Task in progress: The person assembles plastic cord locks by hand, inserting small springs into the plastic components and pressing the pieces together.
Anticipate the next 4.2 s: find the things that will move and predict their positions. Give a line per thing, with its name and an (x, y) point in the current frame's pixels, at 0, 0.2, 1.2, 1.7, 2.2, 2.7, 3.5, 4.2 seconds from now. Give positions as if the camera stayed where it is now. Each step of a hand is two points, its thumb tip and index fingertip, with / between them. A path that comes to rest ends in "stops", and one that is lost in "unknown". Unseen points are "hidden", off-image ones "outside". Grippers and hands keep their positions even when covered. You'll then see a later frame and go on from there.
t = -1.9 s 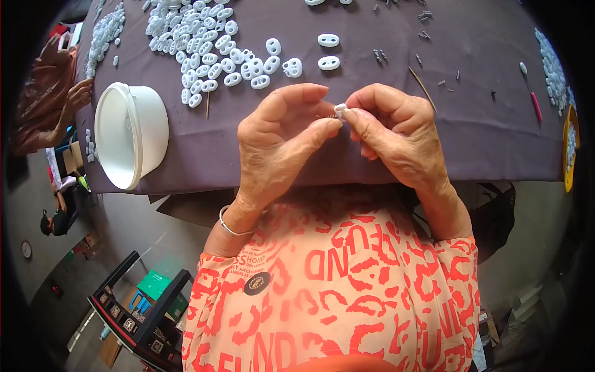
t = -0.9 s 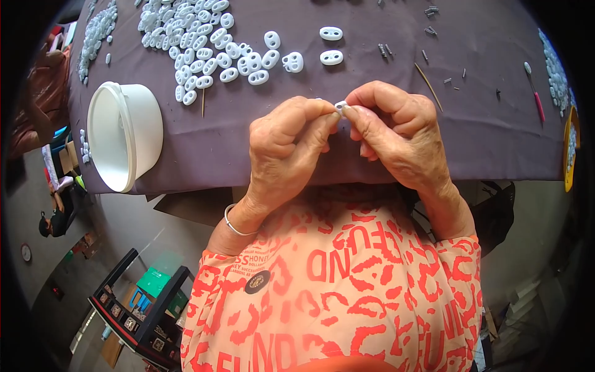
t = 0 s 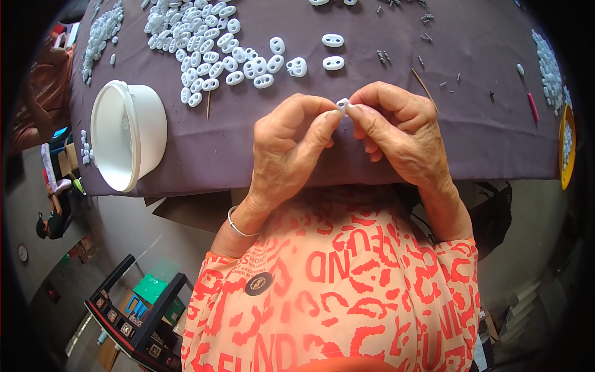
small white cord lock plunger: (343, 106) (341, 106) (343, 105) (344, 106) (356, 95) (355, 97) (366, 94) (366, 94)
white oval cord lock shell: hidden hidden hidden hidden (317, 106) (312, 110) (298, 126) (305, 119)
left hand: (335, 116)/(333, 112) (333, 116)/(331, 115) (337, 118)/(333, 112) (336, 118)/(334, 110) (268, 105)/(255, 93) (317, 116)/(307, 104) (287, 135)/(273, 119) (302, 125)/(299, 112)
right hand: (353, 107)/(350, 111) (350, 106)/(349, 109) (352, 106)/(350, 109) (353, 106)/(351, 111) (363, 98)/(358, 101) (362, 99)/(357, 103) (373, 97)/(365, 99) (373, 96)/(366, 95)

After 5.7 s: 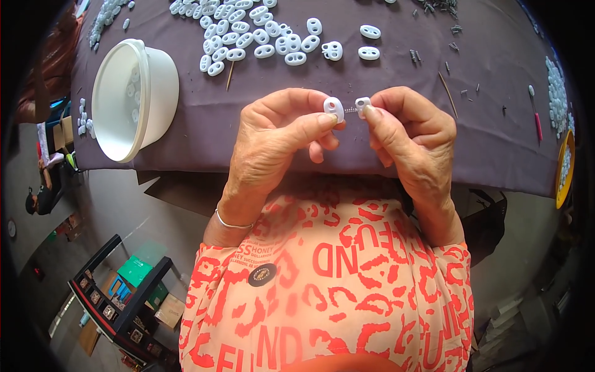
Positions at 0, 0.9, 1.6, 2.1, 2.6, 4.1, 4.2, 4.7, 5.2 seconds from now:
small white cord lock plunger: (363, 106) (359, 107) (353, 108) (349, 109) (349, 113) hidden hidden hidden hidden
white oval cord lock shell: (334, 110) (333, 110) (336, 112) (338, 115) (338, 118) (345, 116) (344, 116) (340, 113) (337, 109)
right hand: (370, 108)/(366, 109) (368, 116)/(366, 115) (363, 114)/(359, 114) (361, 114)/(356, 116) (358, 118)/(357, 123) (350, 124)/(355, 101) (349, 125)/(352, 102) (346, 124)/(346, 104) (345, 126)/(345, 106)

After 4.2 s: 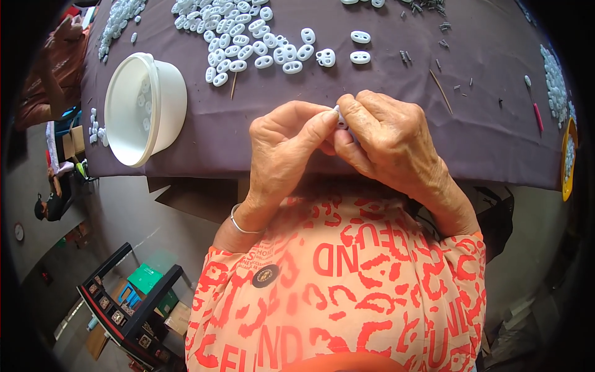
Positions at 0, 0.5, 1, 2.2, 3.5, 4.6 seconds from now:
white oval cord lock shell: (329, 58) (329, 58) (329, 58) (337, 68) (353, 102) (328, 79)
left hand: (329, 114)/(337, 115) (329, 115)/(335, 115) (328, 116)/(334, 115) (311, 85)/(306, 68) (343, 106)/(344, 98) (329, 106)/(329, 95)
right hand: (345, 127)/(347, 105) (343, 126)/(341, 108) (343, 129)/(341, 109) (344, 73)/(336, 62) (408, 60)/(412, 56) (392, 75)/(381, 65)

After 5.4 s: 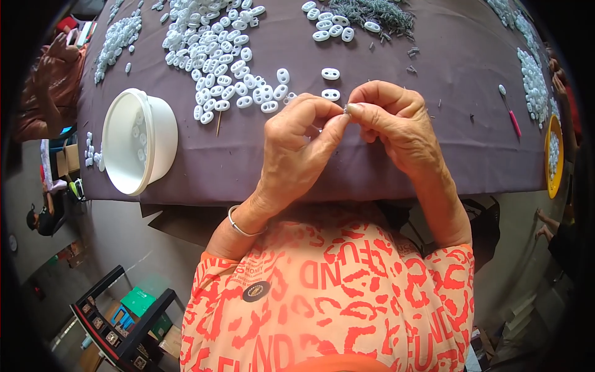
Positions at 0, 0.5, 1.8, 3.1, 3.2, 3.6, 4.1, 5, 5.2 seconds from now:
small white cord lock plunger: (290, 98) (290, 98) hidden (292, 98) (291, 99) (283, 101) (293, 142) (316, 124) (333, 109)
small metal spring: (345, 110) (341, 104) (355, 120) hidden hidden hidden (329, 136) (318, 138) (316, 138)
left hand: (344, 124)/(340, 115) (335, 112)/(338, 117) (317, 119)/(307, 110) (287, 107)/(284, 96) (284, 107)/(282, 98) (286, 106)/(282, 102) (292, 139)/(290, 126) (300, 126)/(306, 116) (301, 132)/(294, 123)
right hand: (354, 106)/(352, 105) (360, 99)/(357, 94) (377, 102)/(373, 97) (346, 142)/(344, 135) (346, 142)/(344, 136) (347, 140)/(342, 135) (341, 134)/(336, 129) (322, 130)/(317, 119) (338, 117)/(335, 104)

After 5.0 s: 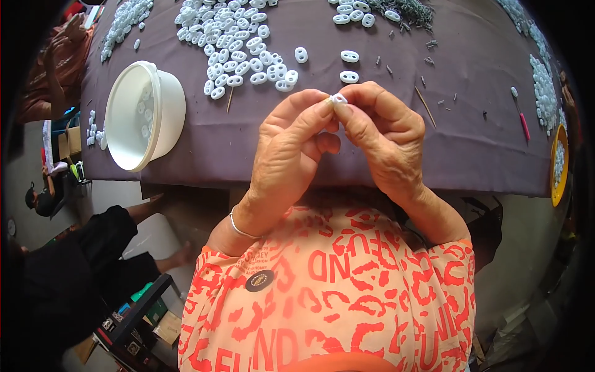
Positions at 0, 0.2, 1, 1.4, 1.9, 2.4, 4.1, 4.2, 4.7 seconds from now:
small white cord lock plunger: (338, 100) (357, 86) (361, 119) (359, 118) (344, 114) (339, 116) (363, 97) (363, 97) (352, 102)
left hand: (319, 103)/(326, 95) (319, 111)/(312, 102) (320, 115)/(316, 107) (325, 121)/(323, 113) (329, 119)/(316, 105) (329, 120)/(318, 107) (351, 111)/(348, 108) (352, 111)/(348, 109) (349, 106)/(343, 104)
right hand: (342, 110)/(336, 98) (360, 97)/(357, 84) (370, 122)/(373, 116) (367, 121)/(362, 116) (351, 116)/(347, 111) (348, 117)/(346, 115) (367, 98)/(366, 100) (367, 96)/(366, 98) unknown

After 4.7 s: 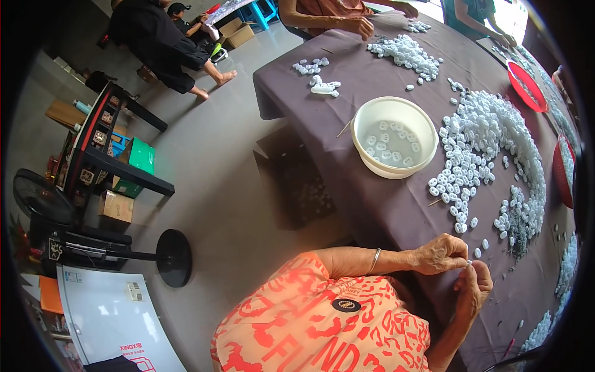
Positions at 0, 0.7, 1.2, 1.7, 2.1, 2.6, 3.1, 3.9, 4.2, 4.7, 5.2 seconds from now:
white oval cord lock shell: (478, 253) (478, 253) (478, 253) (478, 253) (478, 253) (464, 253) (463, 262) (453, 261) stops
left hand: (464, 265)/(461, 261) (454, 267)/(457, 259) (451, 269)/(452, 265) (452, 268)/(452, 267) (451, 264)/(456, 255) (455, 253)/(461, 246) (457, 259)/(460, 251) (436, 261)/(450, 258) (438, 258)/(449, 249) (454, 258)/(456, 251) (453, 261)/(455, 255)

